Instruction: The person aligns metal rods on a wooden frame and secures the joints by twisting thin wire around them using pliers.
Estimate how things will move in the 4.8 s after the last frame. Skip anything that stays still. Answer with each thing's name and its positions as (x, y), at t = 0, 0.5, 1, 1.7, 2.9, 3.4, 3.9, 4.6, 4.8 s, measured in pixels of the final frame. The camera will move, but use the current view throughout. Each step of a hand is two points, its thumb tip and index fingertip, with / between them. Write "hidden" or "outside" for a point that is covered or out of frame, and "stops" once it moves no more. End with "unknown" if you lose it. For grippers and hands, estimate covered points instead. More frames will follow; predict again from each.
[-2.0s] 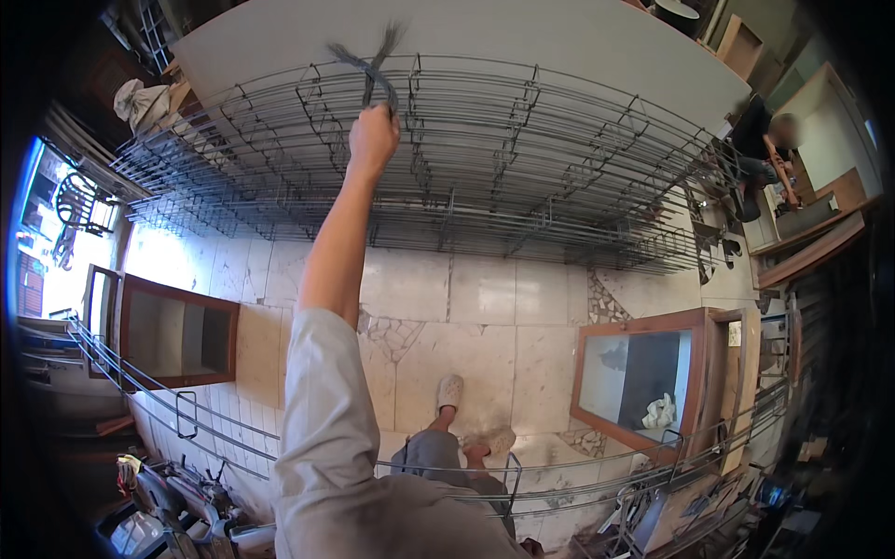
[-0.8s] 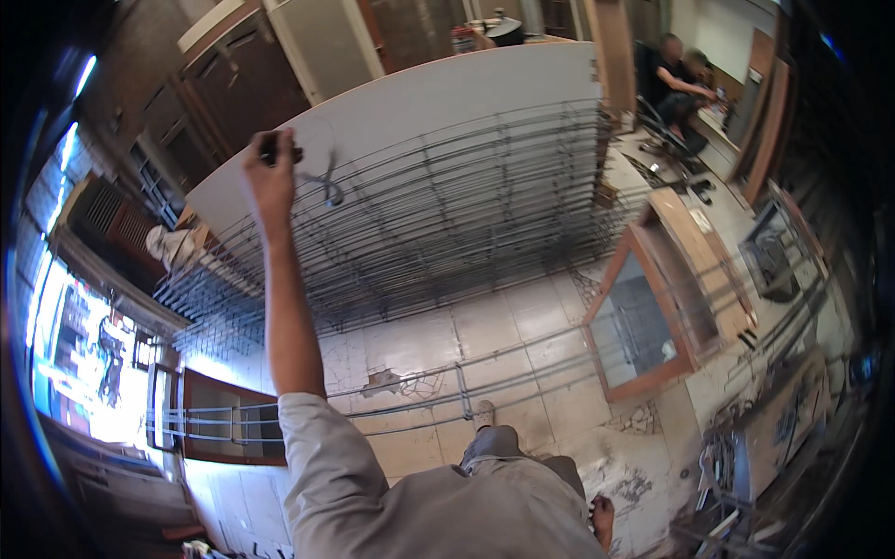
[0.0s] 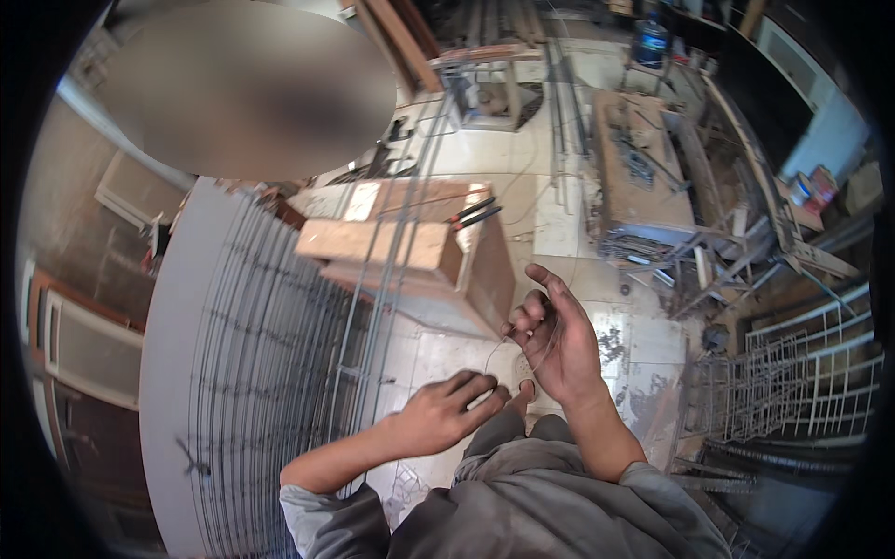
long thin tie wire: (492, 355) (615, 194) (609, 119) (535, 83) (501, 53) (471, 34) (455, 54) stops
left hand: (480, 413)/(503, 394) (559, 305)/(546, 280) (596, 84)/(610, 93) (514, 57)/(528, 64) (473, 33)/(485, 40) (452, 30)/(467, 32) (441, 52)/(456, 54) (445, 80)/(439, 87) (445, 77)/(437, 86)
right hand: (564, 280)/(530, 272) (629, 190)/(610, 203) (622, 142)/(613, 166) (553, 109)/(558, 121) (523, 67)/(520, 68) (480, 38)/(476, 37) (463, 54)/(459, 51) (470, 49)/(471, 49) (471, 47)/(473, 48)

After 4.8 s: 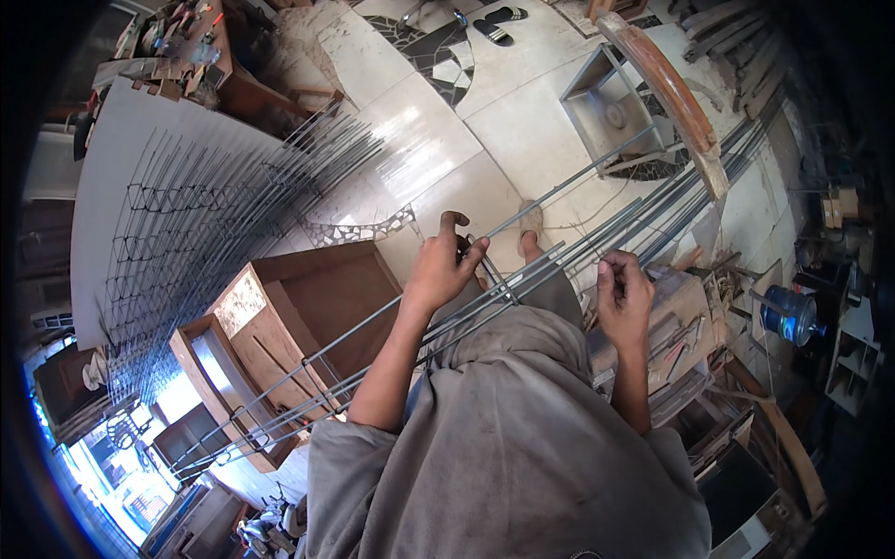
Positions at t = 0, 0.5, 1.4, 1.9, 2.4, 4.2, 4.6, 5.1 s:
long thin tie wire: (554, 233) (524, 265) (511, 264) (494, 253) (494, 250) (477, 238) stops
rectangular steel stirrup: (496, 277) (493, 278) (495, 276) (498, 277) (498, 274) (481, 262) stops
left hand: (484, 240)/(461, 225) (482, 238)/(463, 258) (483, 240)/(460, 249) (484, 238)/(464, 247) (483, 237)/(461, 254) (467, 234)/(475, 236) (469, 230)/(475, 229) (460, 223)/(473, 220)
right hand: (601, 265)/(606, 260) (567, 298)/(573, 292) (543, 276)/(542, 269) (506, 256)/(496, 262) (509, 250)/(506, 256) (494, 260)/(497, 247) stops

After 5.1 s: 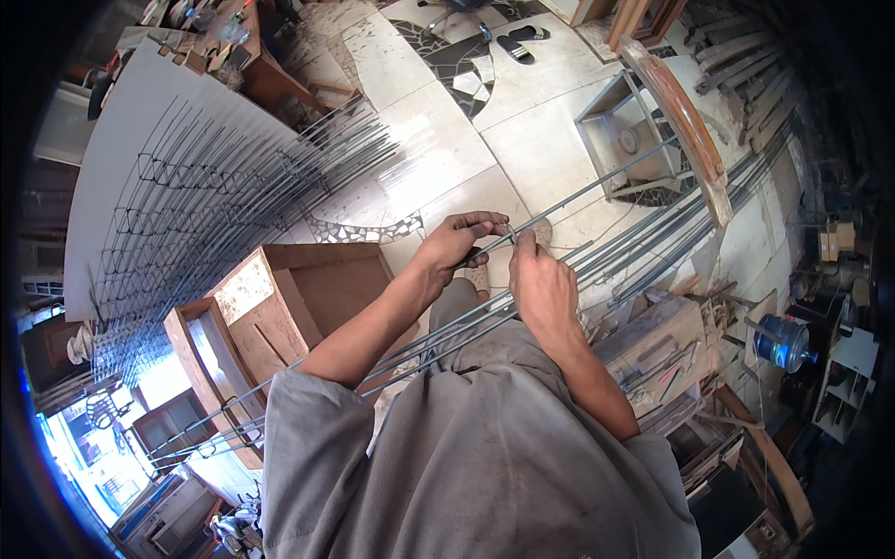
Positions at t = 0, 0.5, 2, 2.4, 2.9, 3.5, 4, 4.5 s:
rectangular steel stirrup: (512, 261) (512, 257) (531, 274) (538, 271) (532, 271) (529, 272) (533, 278) (534, 283)
left hand: (492, 225)/(504, 224) (504, 222)/(505, 224) (510, 245)/(516, 225) (505, 247)/(517, 228) (507, 245)/(510, 229) (509, 245)/(514, 229) (514, 254)/(517, 237) (511, 261)/(518, 242)
right hand: (523, 258)/(528, 245) (516, 254)/(525, 249) (534, 242)/(532, 234) (535, 245)/(535, 237) (528, 246)/(526, 237) (527, 249)/(529, 244) (523, 209)/(528, 198) (512, 225)/(515, 215)

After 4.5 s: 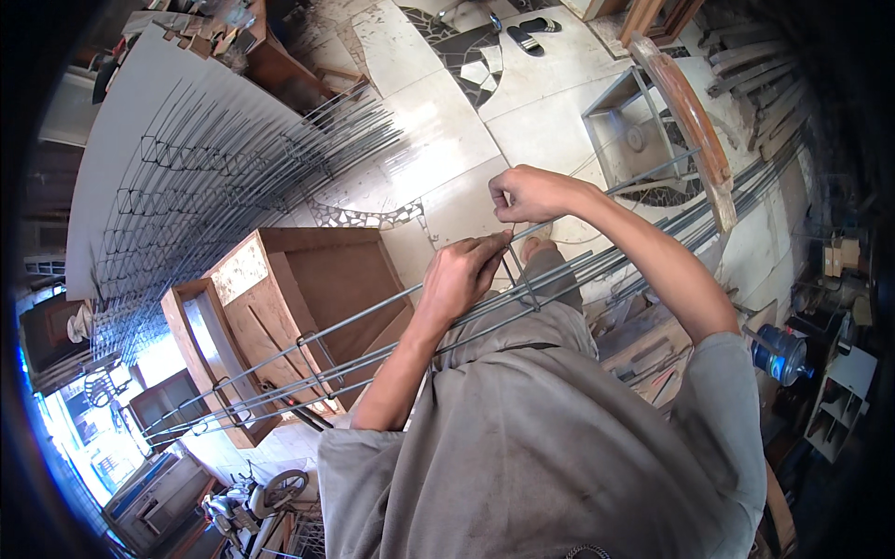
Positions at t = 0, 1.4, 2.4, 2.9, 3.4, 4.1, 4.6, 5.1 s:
long thin tie wire: (506, 224) (512, 236) (517, 239) (474, 186) (504, 227) (498, 227) (505, 218) (518, 218)
rectangular steel stirrup: (522, 277) (509, 269) (520, 277) (517, 285) (523, 278) (518, 274) (516, 272) (539, 265)
left hand: (499, 253)/(508, 234) (494, 245)/(506, 228) (494, 261)/(512, 235) (505, 259)/(508, 236) (506, 232)/(505, 233) (497, 228)/(502, 222) (503, 216)/(501, 216) (520, 211)/(526, 211)
right hand: (505, 217)/(509, 207) (527, 258)/(523, 246) (538, 271)/(535, 254) (450, 257)/(449, 231) (529, 239)/(533, 222) (518, 239)/(519, 230) (526, 248)/(520, 235) (552, 229)/(536, 229)

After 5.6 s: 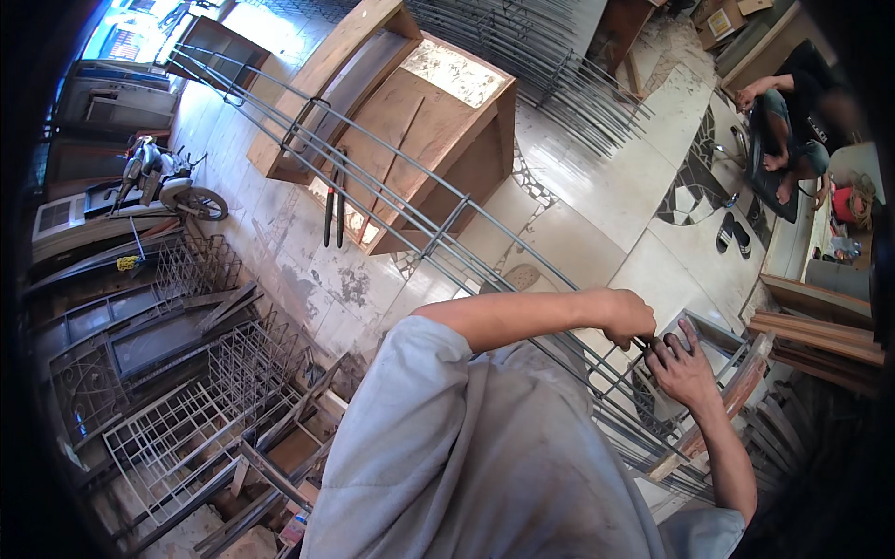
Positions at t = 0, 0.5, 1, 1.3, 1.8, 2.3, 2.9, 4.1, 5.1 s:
pliers with black and orange handles: (336, 196) (336, 196) (336, 196) (336, 196) (336, 196) (339, 187) (340, 333) (697, 381) (688, 362)
left hand: (627, 347)/(635, 343) (628, 344)/(629, 342) (630, 332)/(644, 334) (628, 336)/(647, 335) (332, 260)/(321, 247) (354, 215)/(328, 206) (354, 380)/(364, 340) (628, 337)/(641, 332) (629, 335)/(632, 335)
right hand: (660, 365)/(655, 354) (662, 370)/(656, 358) (660, 358)/(664, 356) (656, 347)/(661, 359) (702, 436)/(725, 433) (622, 469)/(644, 458) (435, 420)/(454, 401) (702, 427)/(710, 412) (704, 410)/(711, 392)

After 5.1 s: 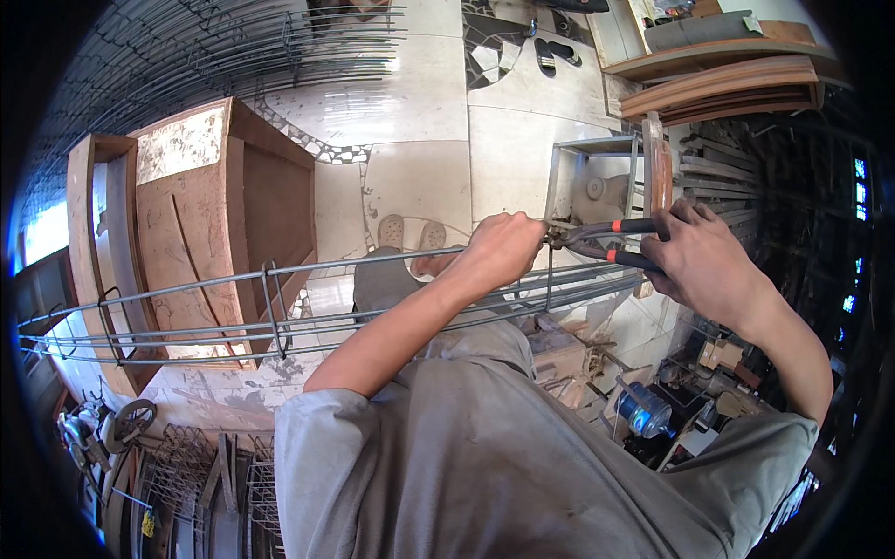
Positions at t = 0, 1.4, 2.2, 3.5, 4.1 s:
pliers with black and orange handles: (613, 240) (612, 240) (615, 242) (618, 259) (615, 259)
long thin tie wire: (547, 236) hidden (525, 250) (546, 240) (547, 237)
left hand: (528, 244)/(531, 240) (595, 277)/(598, 208) (601, 249)/(609, 207) (532, 256)/(522, 251) (545, 267)/(545, 225)
right hand: (663, 276)/(658, 252) (671, 254)/(644, 215) (669, 257)/(646, 232) (650, 285)/(646, 260) (651, 279)/(666, 275)

